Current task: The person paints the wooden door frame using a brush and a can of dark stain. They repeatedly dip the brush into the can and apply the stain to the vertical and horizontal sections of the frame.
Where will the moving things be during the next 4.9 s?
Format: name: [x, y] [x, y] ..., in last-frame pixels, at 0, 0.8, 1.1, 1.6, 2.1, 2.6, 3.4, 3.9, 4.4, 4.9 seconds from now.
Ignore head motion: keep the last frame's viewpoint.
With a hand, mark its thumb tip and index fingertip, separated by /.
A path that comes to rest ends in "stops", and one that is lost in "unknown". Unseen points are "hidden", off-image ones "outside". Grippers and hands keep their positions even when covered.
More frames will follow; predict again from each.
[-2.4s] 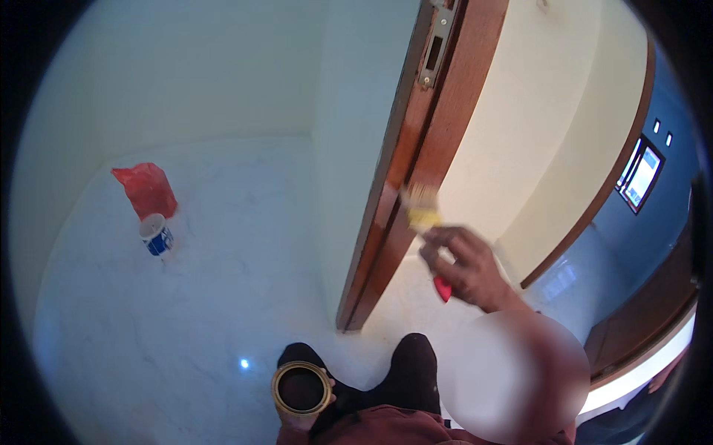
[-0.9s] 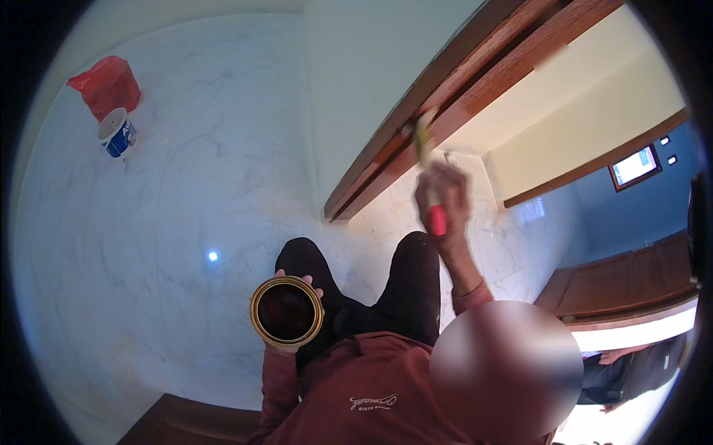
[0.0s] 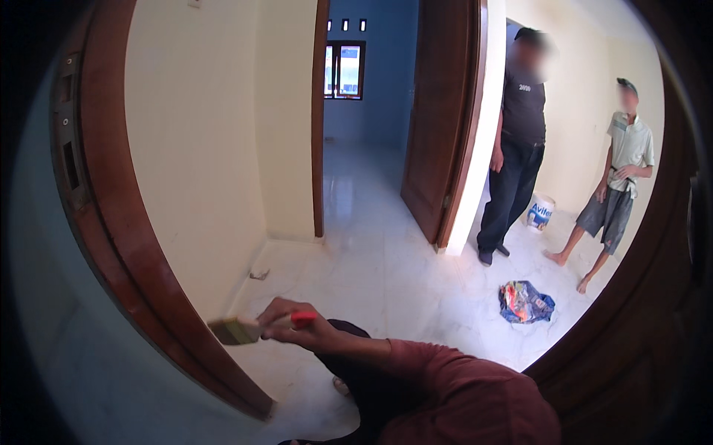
wooden paintbrush with red-tipped handle: [258, 328] [237, 343] [231, 347] [273, 399] [273, 395] [245, 375] [144, 119] hidden hidden hidden
open gold-rimmed can of dark stain: hidden outside outside outside outside outside [278, 429] outside hidden hidden
left hand: outside/[273, 426] outside outside outside outside outside/[265, 442] outside/[241, 407] outside/[223, 435] unknown

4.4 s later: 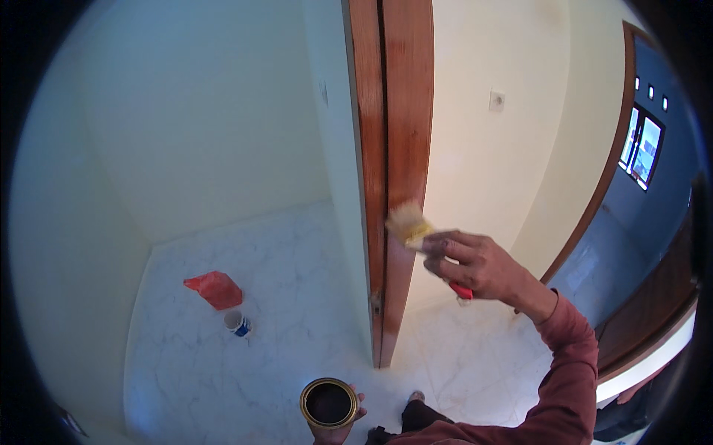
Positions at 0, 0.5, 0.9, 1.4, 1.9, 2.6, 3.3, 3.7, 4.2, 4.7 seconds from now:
wooden paintbrush with red-tipped handle: [427, 245] outside hidden [576, 231] [448, 319] [325, 237] [353, 234] [423, 229] hidden hidden
open gold-rimmed can of dark stain: [330, 404] [323, 354] [320, 344] [316, 331] [312, 317] [335, 295] [345, 274] [382, 234] [407, 245] hidden
left hand: [322, 396]/[345, 389] [314, 348]/[340, 341] [316, 301]/[344, 301] [310, 279]/[337, 289] [303, 297]/[329, 314] [316, 264]/[348, 281] [328, 245]/[356, 265] [368, 213]/[392, 231] [383, 233]/[402, 248] [352, 227]/[374, 232]
right hand: [443, 263]/[436, 258] outside unknown

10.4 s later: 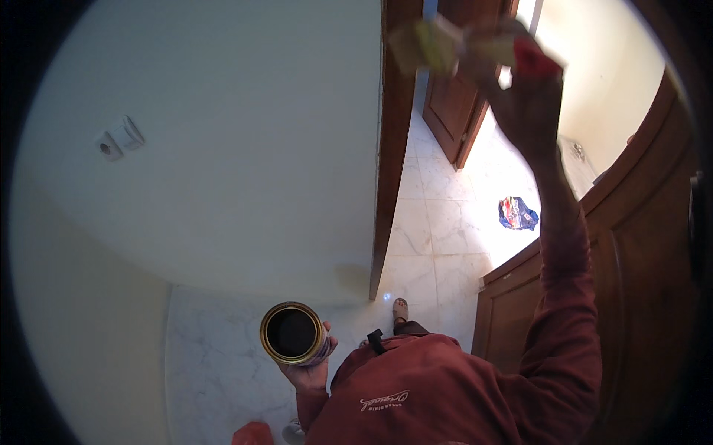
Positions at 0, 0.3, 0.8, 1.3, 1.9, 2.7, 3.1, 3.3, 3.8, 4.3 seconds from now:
wooden paintbrush with red-tipped handle: [468, 49] [446, 85] [419, 205] [336, 244] [381, 224] [381, 149] [383, 134] [392, 106] [360, 205] [364, 234]
open gold-rimmed can of dark stain: [294, 334] [299, 333] [313, 326] [340, 286] [346, 272] [334, 320] [298, 339] [295, 334] [320, 330] [321, 323]
left hand: [272, 346]/[291, 317] [278, 340]/[296, 316] [277, 331]/[300, 308] [293, 290]/[320, 272] [302, 276]/[332, 259] [303, 321]/[325, 304] [273, 332]/[297, 319] [274, 323]/[297, 312] [303, 318]/[319, 308] [302, 318]/[324, 308]
right hand: [462, 62]/[469, 42] [434, 92]/[447, 72] [438, 208]/[442, 194] [325, 249]/[332, 237] [393, 209]/[390, 204] [382, 162]/[384, 150] [386, 146]/[388, 135] [392, 116]/[392, 106] [362, 216]/[357, 214] [367, 238]/[363, 240]

